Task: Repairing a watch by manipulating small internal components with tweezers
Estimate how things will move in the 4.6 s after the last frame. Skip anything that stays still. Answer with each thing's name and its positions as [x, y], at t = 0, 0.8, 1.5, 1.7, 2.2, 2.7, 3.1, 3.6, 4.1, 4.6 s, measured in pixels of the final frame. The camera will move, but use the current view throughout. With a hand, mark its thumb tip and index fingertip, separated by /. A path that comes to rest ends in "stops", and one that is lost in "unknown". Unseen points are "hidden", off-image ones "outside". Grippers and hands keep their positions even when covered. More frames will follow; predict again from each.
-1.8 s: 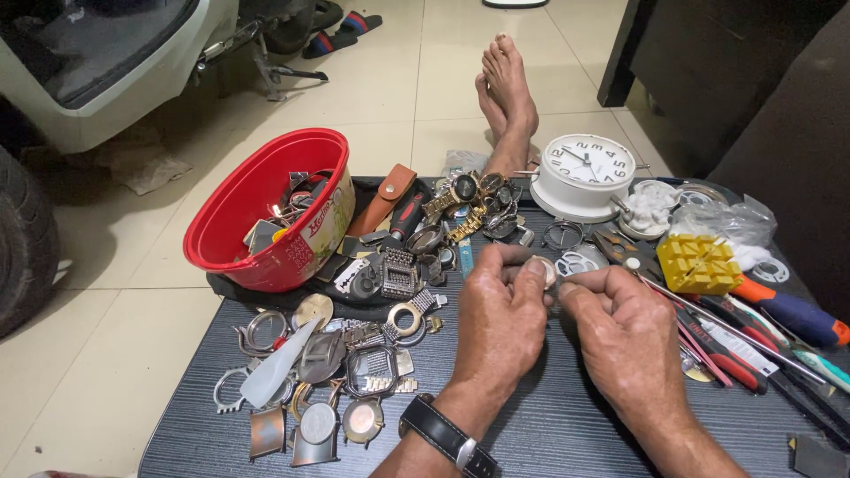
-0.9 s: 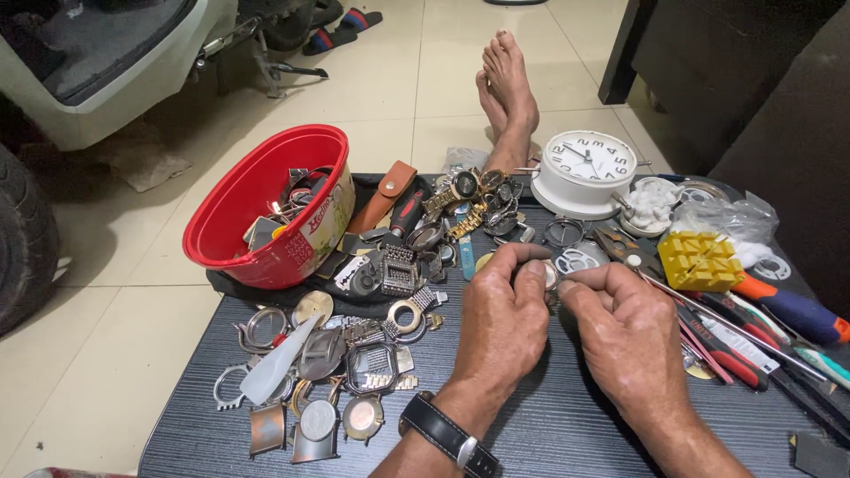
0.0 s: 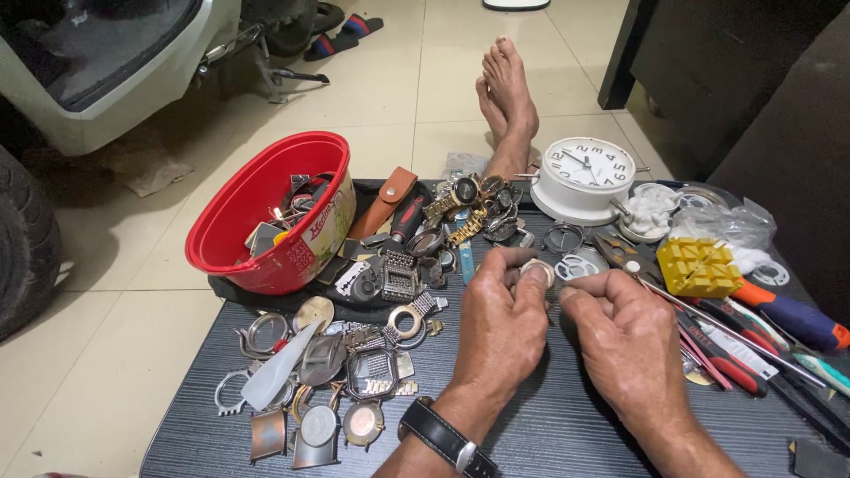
small round metal watch case: [538, 274] [540, 275] [541, 279] [541, 278] [545, 276] [543, 278] [545, 280] [538, 277] [557, 271] [555, 265]
left hand: [539, 276]/[540, 259] [544, 277]/[547, 259] [541, 279]/[551, 265] [542, 279]/[531, 247] [545, 282]/[548, 264] [544, 281]/[556, 264] [544, 284]/[549, 258] [546, 277]/[542, 267] [554, 282]/[561, 272] [555, 270]/[556, 276]
right hand: [573, 299]/[566, 302] [574, 296]/[566, 299] [572, 294]/[565, 300] [572, 297]/[564, 299] [574, 294]/[567, 297] [573, 295]/[566, 300] [575, 297]/[566, 300] [583, 296]/[571, 281] [576, 285]/[569, 278] [567, 291]/[558, 277]

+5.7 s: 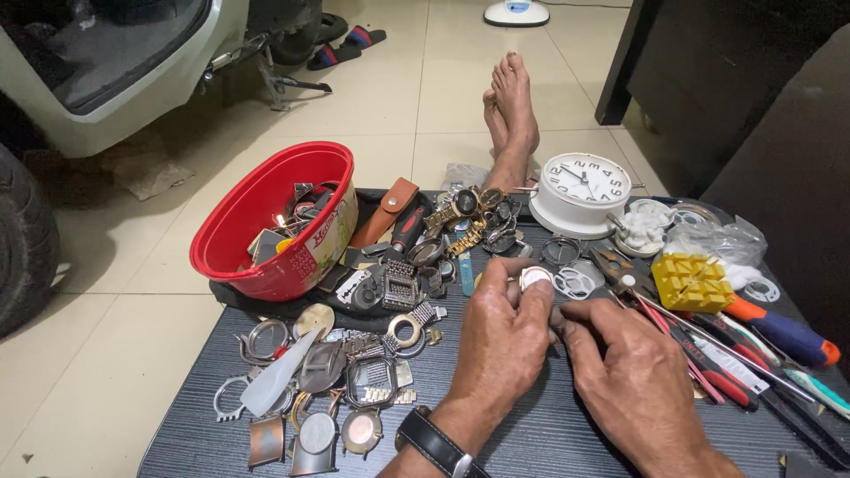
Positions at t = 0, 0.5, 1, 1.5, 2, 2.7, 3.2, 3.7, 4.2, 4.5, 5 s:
thin metal precision screwdriver: [558, 323] [576, 333] stops
pinkish-red tweezers: [691, 365] hidden hidden hidden hidden [642, 306] [718, 261] [710, 218] [669, 216] [667, 220] [686, 206]
left hand: [544, 289]/[539, 268] [546, 288]/[553, 267] [548, 296]/[546, 264] [550, 278]/[552, 280] [550, 285]/[558, 279] [550, 289]/[550, 276] [552, 290]/[554, 276] [555, 291]/[554, 274] [555, 289]/[554, 273] [556, 287]/[554, 271] [546, 291]/[569, 272]
right hand: [572, 333]/[564, 316] [601, 324]/[598, 306] [593, 349]/[596, 338] [588, 344]/[595, 347] [600, 326]/[607, 329] [649, 326]/[670, 337] [698, 270]/[696, 266] [692, 228]/[708, 233] [689, 221]/[691, 225] [690, 226]/[695, 223] [716, 213]/[716, 216]

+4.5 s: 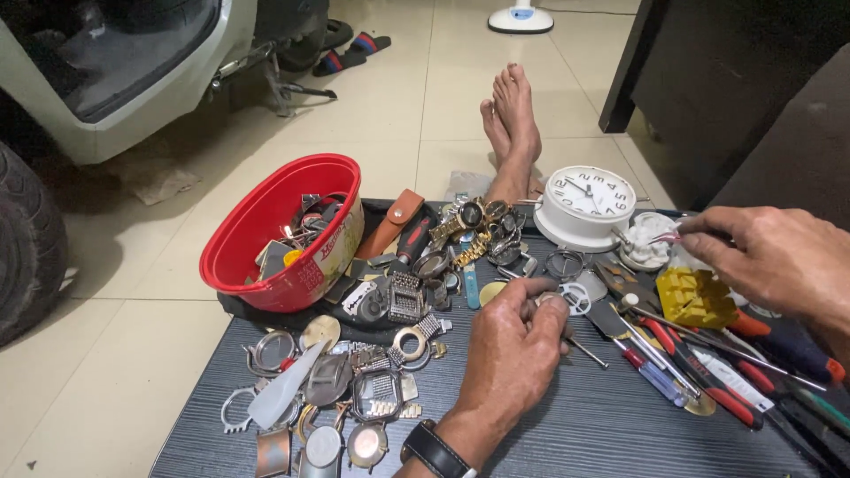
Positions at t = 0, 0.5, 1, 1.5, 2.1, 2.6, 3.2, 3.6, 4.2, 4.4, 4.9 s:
small round metal watch case: [549, 300] [552, 308] [552, 297] [554, 299] [552, 305] [548, 305] [561, 312] [557, 307] [556, 309] [549, 306] [558, 312]
pinkish-red tweezers: [672, 238] [691, 225] [591, 324] [591, 325] [573, 330] [573, 330] [589, 318] [598, 318] [589, 329] [586, 325] [592, 321]
small white cotton wad: [655, 239] [666, 225] [573, 303] [572, 307] hidden hidden [563, 302] [573, 301] [568, 312] [561, 308] [569, 304]
left hand: [560, 306]/[559, 290] [550, 311]/[574, 292] [552, 291]/[560, 322] [560, 297]/[570, 333] [552, 304]/[560, 291] [554, 302]/[557, 294] [568, 334]/[569, 296] [565, 330]/[562, 289] [554, 302]/[566, 300] [549, 304]/[556, 296] [558, 333]/[568, 294]
right hand: [695, 244]/[700, 240] [721, 232]/[721, 234] [599, 348]/[602, 330] [605, 348]/[604, 332] [592, 354]/[585, 337] [582, 355]/[580, 335] [602, 343]/[602, 332] [608, 343]/[612, 333] [597, 350]/[595, 332] [590, 357]/[596, 329] [601, 347]/[601, 331]

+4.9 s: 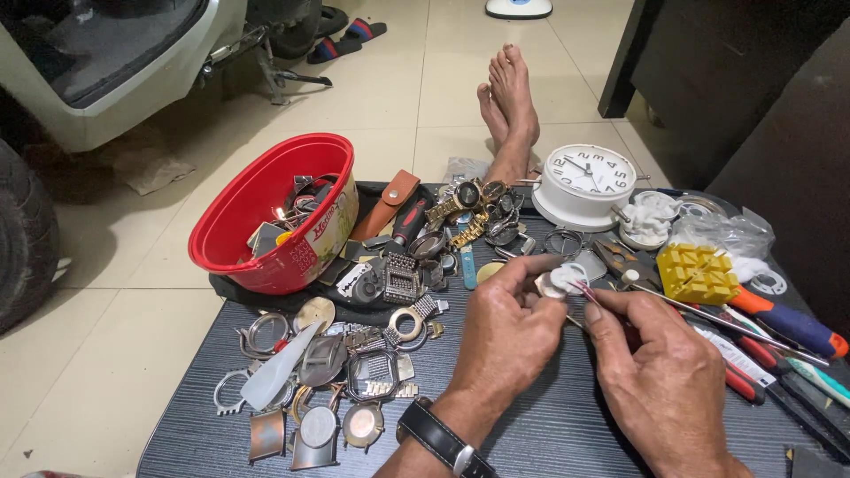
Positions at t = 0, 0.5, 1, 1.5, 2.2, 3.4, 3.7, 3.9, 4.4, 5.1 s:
pinkish-red tweezers: [587, 293] [584, 295] [573, 306] [576, 301] [588, 291] [574, 307] [576, 307] [588, 299] [590, 293] [576, 303]
left hand: [553, 305]/[564, 266] [548, 300]/[549, 259] [547, 283]/[554, 266] [547, 299]/[556, 265] [550, 305]/[557, 268] [545, 281]/[557, 266] [549, 282]/[555, 266] [542, 279]/[550, 263] [545, 302]/[551, 264] [546, 281]/[561, 281]
right hand: [596, 319]/[596, 304] [593, 321]/[593, 306] [584, 331]/[588, 303] [587, 326]/[582, 307] [597, 315]/[598, 299] [580, 331]/[582, 308] [580, 329]/[582, 300] [596, 323]/[594, 307] [599, 316]/[600, 303] [585, 326]/[584, 300]

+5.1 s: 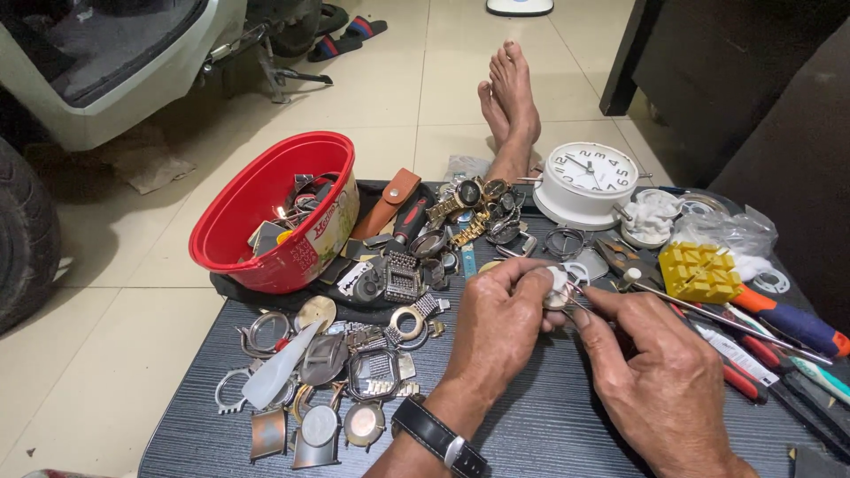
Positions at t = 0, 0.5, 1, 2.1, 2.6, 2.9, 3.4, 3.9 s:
left hand: [546, 278]/[561, 278] [542, 300]/[554, 259] [537, 285]/[549, 252] [553, 286]/[565, 280] [550, 274]/[563, 274] [547, 282]/[557, 263] [559, 304]/[560, 264] [558, 308]/[566, 267]
right hand: [585, 323]/[585, 296] [597, 316]/[597, 295] [599, 321]/[599, 303] [586, 326]/[585, 304] [596, 318]/[597, 298] [595, 315]/[596, 296] [587, 330]/[579, 309] [586, 333]/[578, 314]

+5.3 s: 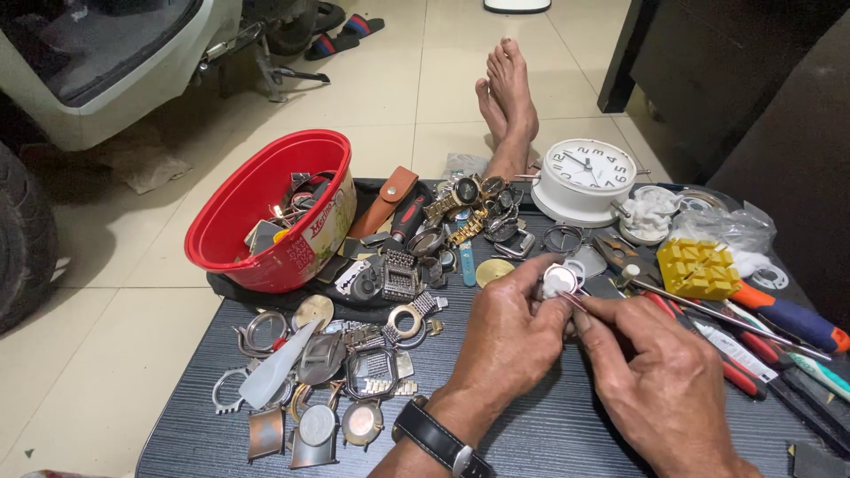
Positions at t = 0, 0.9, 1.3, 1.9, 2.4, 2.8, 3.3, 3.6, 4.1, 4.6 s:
small round metal watch case: [559, 280] [549, 275] [553, 271] [543, 277] [542, 273] [553, 278] [554, 279] [554, 276] [545, 268] [552, 279]
pinkish-red tweezers: [572, 301] [589, 291] [587, 291] [575, 297] [578, 299] [571, 297] [568, 296] [578, 291] [572, 292] [571, 297]
small white cotton wad: [551, 287] [570, 272] [567, 271] [552, 281] [550, 277] [562, 280] [558, 279] [562, 273] [552, 271] [560, 279]
left hand: [560, 304]/[564, 265] [551, 292]/[555, 261] [551, 284]/[560, 276] [540, 277]/[542, 254] [540, 271]/[544, 253] [550, 278]/[561, 266] [551, 302]/[560, 259] [548, 297]/[551, 260] [538, 268]/[540, 249] [549, 275]/[555, 262]
right hand: [589, 329]/[580, 309] [600, 317]/[599, 297] [596, 317]/[597, 295] [586, 324]/[579, 299] [585, 330]/[592, 302] [578, 322]/[579, 298] [574, 318]/[570, 296] [587, 313]/[584, 293] [581, 322]/[585, 293] [577, 318]/[577, 296]

